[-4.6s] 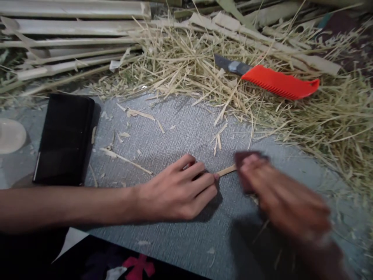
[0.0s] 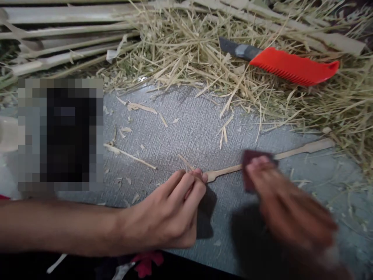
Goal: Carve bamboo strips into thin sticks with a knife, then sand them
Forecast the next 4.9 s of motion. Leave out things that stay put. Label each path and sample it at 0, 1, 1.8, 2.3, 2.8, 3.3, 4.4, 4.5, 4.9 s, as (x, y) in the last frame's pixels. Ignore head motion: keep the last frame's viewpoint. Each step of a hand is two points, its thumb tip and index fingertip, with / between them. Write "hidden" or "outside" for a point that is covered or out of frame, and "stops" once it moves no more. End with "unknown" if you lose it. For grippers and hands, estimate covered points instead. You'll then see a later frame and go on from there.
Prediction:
dark red sandpaper piece: (255, 168) (298, 154) (303, 144) (281, 154) (260, 163) (239, 172) (239, 174) (219, 187) (223, 184)
thin carved bamboo stick with flared ends: (262, 162) (257, 163) (256, 160) (253, 161) (249, 166) (248, 167) (255, 173) (249, 177) (251, 175)
left hand: (196, 199)/(206, 178) (195, 188)/(200, 176) (194, 192)/(199, 176) (191, 191)/(196, 178) (191, 193)/(196, 180) (187, 194)/(194, 180) (189, 196)/(194, 183) (189, 196)/(195, 183) (191, 190)/(194, 189)
right hand: (251, 197)/(235, 174) (287, 183)/(286, 159) (287, 178)/(288, 157) unknown

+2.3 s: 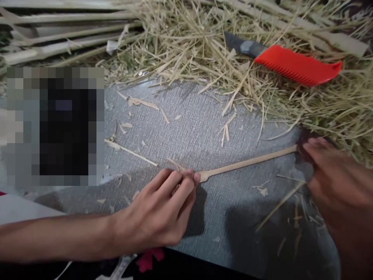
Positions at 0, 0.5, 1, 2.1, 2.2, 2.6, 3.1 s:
dark red sandpaper piece: (283, 153) (262, 162) (242, 170) (241, 172) (221, 185) (225, 181) (224, 185)
thin carved bamboo stick with flared ends: (256, 159) (252, 164) (251, 165) (258, 171) (252, 175) stops
left hand: (194, 188)/(198, 175) (194, 190)/(198, 177) (190, 191)/(196, 177) (191, 193)/(196, 180) (192, 193)/(197, 181) (193, 188)/(196, 186) (194, 187)/(196, 191)

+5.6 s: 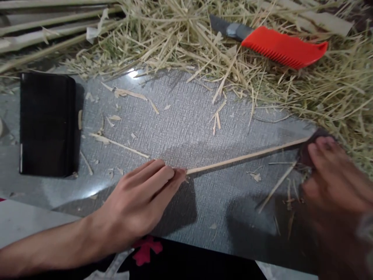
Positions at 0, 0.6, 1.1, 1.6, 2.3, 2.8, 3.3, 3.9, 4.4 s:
dark red sandpaper piece: (316, 146) (301, 142) (304, 141) (235, 168) (214, 176) (225, 171) (242, 170) (258, 162) (214, 175)
thin carved bamboo stick with flared ends: (246, 156) (242, 156) (242, 159) (241, 161) (244, 162) (248, 167) (247, 169) (241, 167) (238, 164)
left hand: (177, 178)/(183, 178) (176, 177)/(181, 182) (179, 179)/(183, 184) (180, 185)/(186, 189) (180, 178)/(185, 184) (182, 179)/(190, 182) (184, 179)/(190, 182) (175, 179)/(184, 177) (171, 174)/(179, 176)
right hand: (304, 172)/(308, 145) (303, 170)/(302, 144) (299, 169)/(297, 142) (232, 196)/(219, 171) (225, 199)/(211, 174) (226, 203)/(209, 179) (239, 199)/(226, 176) (240, 194)/(228, 168) (235, 199)/(221, 176)

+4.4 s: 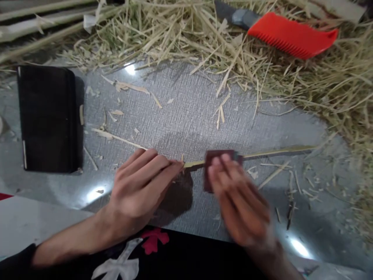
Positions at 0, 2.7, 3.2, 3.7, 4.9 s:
dark red sandpaper piece: (220, 167) (211, 165) (212, 165) (202, 169) (219, 159)
thin carved bamboo stick with flared ends: (245, 156) (235, 147) (235, 147) (229, 148) (245, 149)
right hand: (240, 190)/(228, 169) (216, 185)/(200, 166) (212, 182)/(200, 163) (207, 191)/(190, 171) (228, 183)/(219, 162)

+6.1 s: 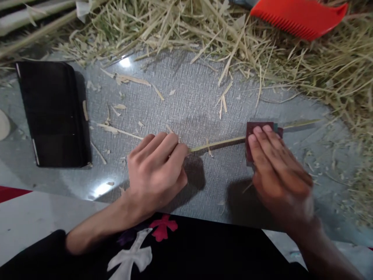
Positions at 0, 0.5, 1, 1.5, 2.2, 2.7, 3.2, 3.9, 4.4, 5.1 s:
dark red sandpaper piece: (262, 140) (237, 137) (227, 136) (243, 136) (266, 125) (229, 139) (247, 133) (227, 151) (245, 136) (246, 137)
thin carved bamboo stick with flared ends: (242, 139) (235, 131) (236, 130) (237, 131) (242, 131) (238, 132) (235, 133) (198, 150) (193, 157) (193, 162)
left hand: (172, 151)/(183, 164) (168, 150)/(178, 164) (169, 151)/(179, 165) (170, 151)/(179, 163) (169, 152)/(178, 164) (167, 152)/(178, 163) (167, 154)/(178, 165) (196, 154)/(197, 158) (188, 158)/(191, 166) (181, 162)/(188, 176)
right hand: (257, 163)/(247, 139) (238, 158)/(227, 134) (230, 159)/(215, 135) (236, 159)/(222, 137) (255, 152)/(243, 123) (239, 160)/(225, 141) (250, 156)/(240, 129) (238, 173)/(217, 153) (252, 160)/(239, 139) (255, 154)/(248, 131)

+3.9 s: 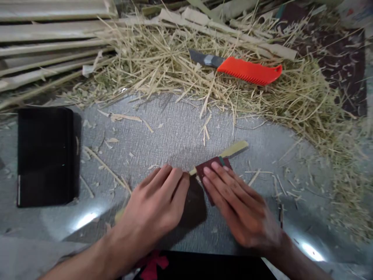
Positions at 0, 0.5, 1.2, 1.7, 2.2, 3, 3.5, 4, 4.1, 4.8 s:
dark red sandpaper piece: (213, 176) (227, 162) (229, 162) (239, 150) (231, 156) (239, 150) (248, 150) (253, 149) (249, 150) (224, 152)
thin carved bamboo stick with flared ends: (189, 174) (184, 181) (184, 187) (183, 188) (184, 189) (184, 190) (180, 187) (175, 174) (174, 177) (172, 186)
left hand: (185, 182)/(187, 184) (177, 186)/(181, 193) (171, 191)/(179, 204) (168, 192)/(177, 210) (170, 192)/(179, 208) (165, 196)/(179, 207) (169, 190)/(176, 199) (168, 190)/(176, 178) (167, 193)/(174, 183) (164, 190)/(169, 204)
right hand: (226, 198)/(204, 179) (236, 184)/(222, 166) (240, 176)/(228, 158) (241, 175)/(228, 155) (239, 178)/(224, 157) (239, 181)/(225, 161) (259, 168)/(248, 147) (268, 169)/(261, 145) (264, 171)/(254, 146) (231, 174)/(213, 156)

